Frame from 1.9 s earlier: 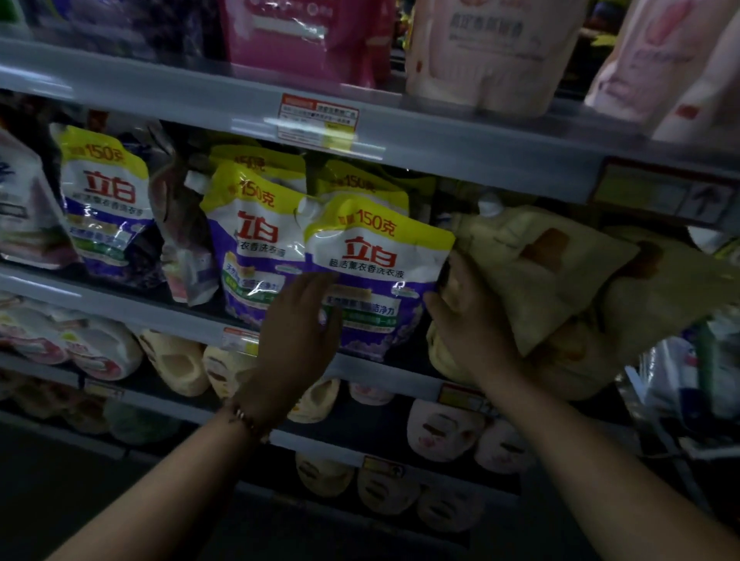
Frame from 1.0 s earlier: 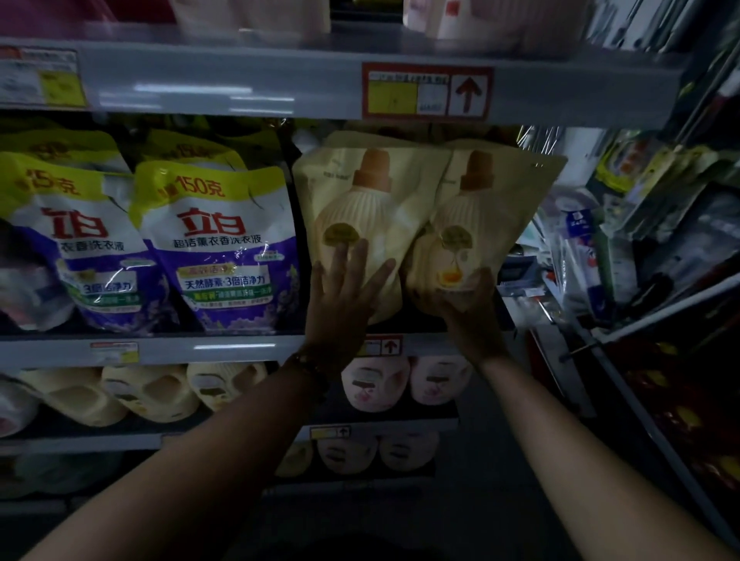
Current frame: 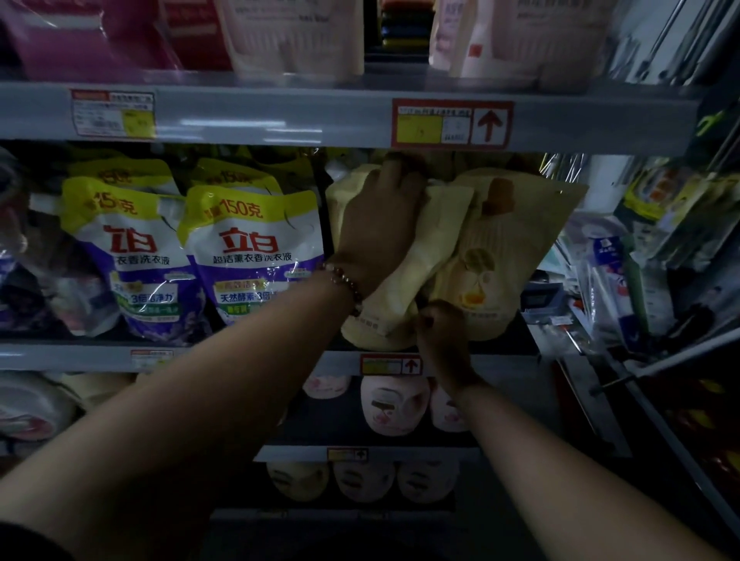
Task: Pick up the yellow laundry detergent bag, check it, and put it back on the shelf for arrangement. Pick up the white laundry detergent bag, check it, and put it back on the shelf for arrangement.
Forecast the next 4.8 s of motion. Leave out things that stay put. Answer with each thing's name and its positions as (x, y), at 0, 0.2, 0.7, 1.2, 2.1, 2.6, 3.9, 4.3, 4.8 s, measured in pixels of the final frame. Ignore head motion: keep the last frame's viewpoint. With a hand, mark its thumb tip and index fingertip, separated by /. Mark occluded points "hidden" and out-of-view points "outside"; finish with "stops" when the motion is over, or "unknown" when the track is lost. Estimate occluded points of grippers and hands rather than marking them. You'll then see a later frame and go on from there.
pale yellow detergent pouch: (399, 254) (393, 257) (386, 249) (383, 244) (353, 309) (353, 309) (353, 309) (353, 309) hidden
white and pink detergent pouch: (64, 266) (64, 266) (64, 266) (64, 266) (64, 266) (64, 266) outside outside outside
left hand: (412, 202)/(407, 189) (398, 184)/(387, 184) (412, 292)/(414, 239) (405, 310)/(400, 257) (204, 390)/(174, 334) (35, 416)/outside outside outside outside
right hand: (422, 315)/(418, 327) (431, 319)/(424, 327) (420, 314)/(421, 320) (449, 318)/(495, 288) (266, 401)/(271, 339) (88, 417)/(83, 352) outside outside outside

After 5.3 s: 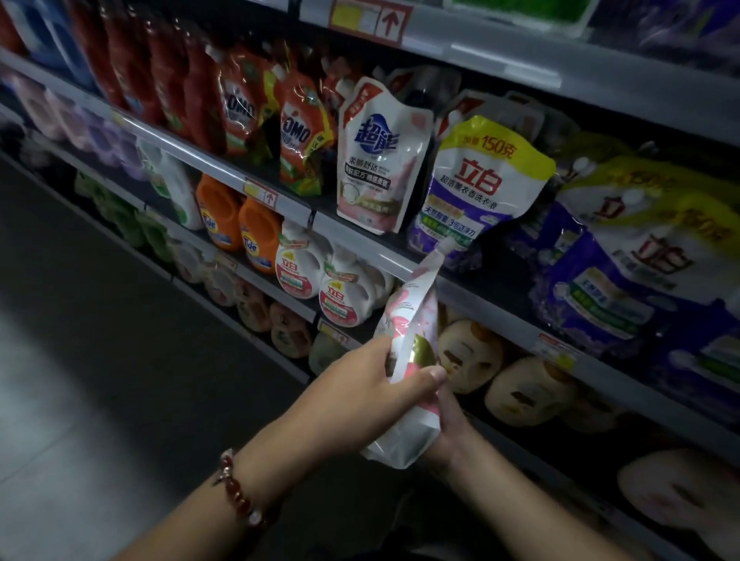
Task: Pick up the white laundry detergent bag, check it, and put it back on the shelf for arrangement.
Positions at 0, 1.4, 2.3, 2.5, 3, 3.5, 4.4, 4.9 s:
white and pink detergent pouch: (410, 359) (339, 329) (355, 241) (361, 233) (457, 181) (469, 196) (457, 208) (451, 190)
purple and white pouch with yellow top: (474, 194) (474, 194) (474, 198) (519, 218) (552, 214) (552, 214) (552, 214) (543, 219)
left hand: (445, 370)/(421, 364) (339, 338)/(359, 339) (351, 248)/(355, 239) (351, 233)/(354, 227) (423, 185)/(429, 174) (423, 141)/(429, 135) (454, 129)/(453, 133) (488, 183)/(501, 171)
right hand: (392, 344)/(381, 360) (362, 347)/(367, 280) (482, 224)/(477, 230) (524, 239)/(517, 252) (457, 186)/(456, 187) (493, 206)/(476, 215) (502, 204)/(488, 225) (526, 246)/(520, 252)

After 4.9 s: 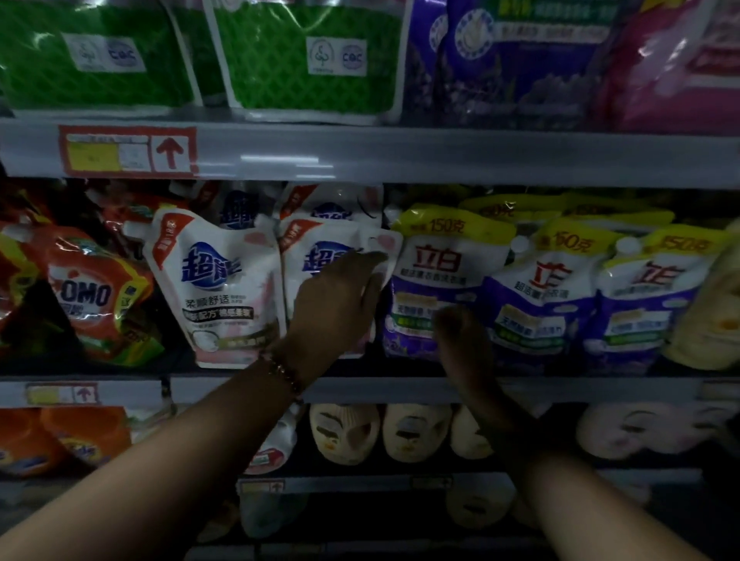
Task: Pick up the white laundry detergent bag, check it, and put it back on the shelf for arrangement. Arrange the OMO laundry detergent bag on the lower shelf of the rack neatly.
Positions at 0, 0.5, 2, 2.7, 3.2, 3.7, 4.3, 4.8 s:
purple and white pouch with yellow top: (437, 281) (442, 293) (450, 286) (336, 314) stops
left hand: (375, 277)/(379, 255) (434, 238)/(429, 211) (435, 291)/(434, 249) (215, 418)/(171, 369) outside (23, 399)/(7, 344) (58, 336)/(70, 300) (54, 312)/(78, 306)
right hand: (434, 311)/(431, 318) (464, 326)/(459, 332) (462, 348)/(463, 327) (282, 421)/(275, 361) (68, 459)/(83, 391) (63, 373)/(98, 317) (105, 303)/(122, 297) (89, 324)/(114, 319)

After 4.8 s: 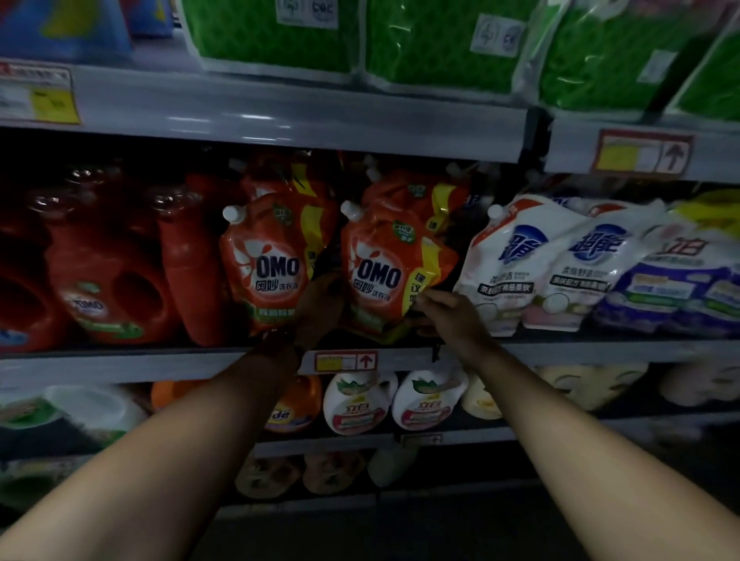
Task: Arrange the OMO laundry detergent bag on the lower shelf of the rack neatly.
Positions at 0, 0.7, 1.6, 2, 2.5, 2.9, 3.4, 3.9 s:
red OMO detergent pouch: (387, 272) (389, 272) (393, 273) (408, 270) stops
red OMO detergent pouch: (275, 264) (275, 264) (275, 264) (275, 264) (289, 256) (284, 258) (284, 279) (296, 274)
left hand: (344, 287)/(351, 281) (347, 284)/(351, 291) (444, 225)/(442, 225) (428, 283)/(425, 237) (281, 276)/(276, 228) (265, 282)/(260, 219) (240, 229)/(246, 224) (247, 203)/(254, 199)
right hand: (420, 299)/(416, 294) (446, 265)/(448, 285) (424, 317)/(411, 318) (424, 341)/(423, 320) (313, 317)/(314, 296) (265, 307)/(287, 291) (301, 315)/(310, 314) (335, 314)/(338, 316)

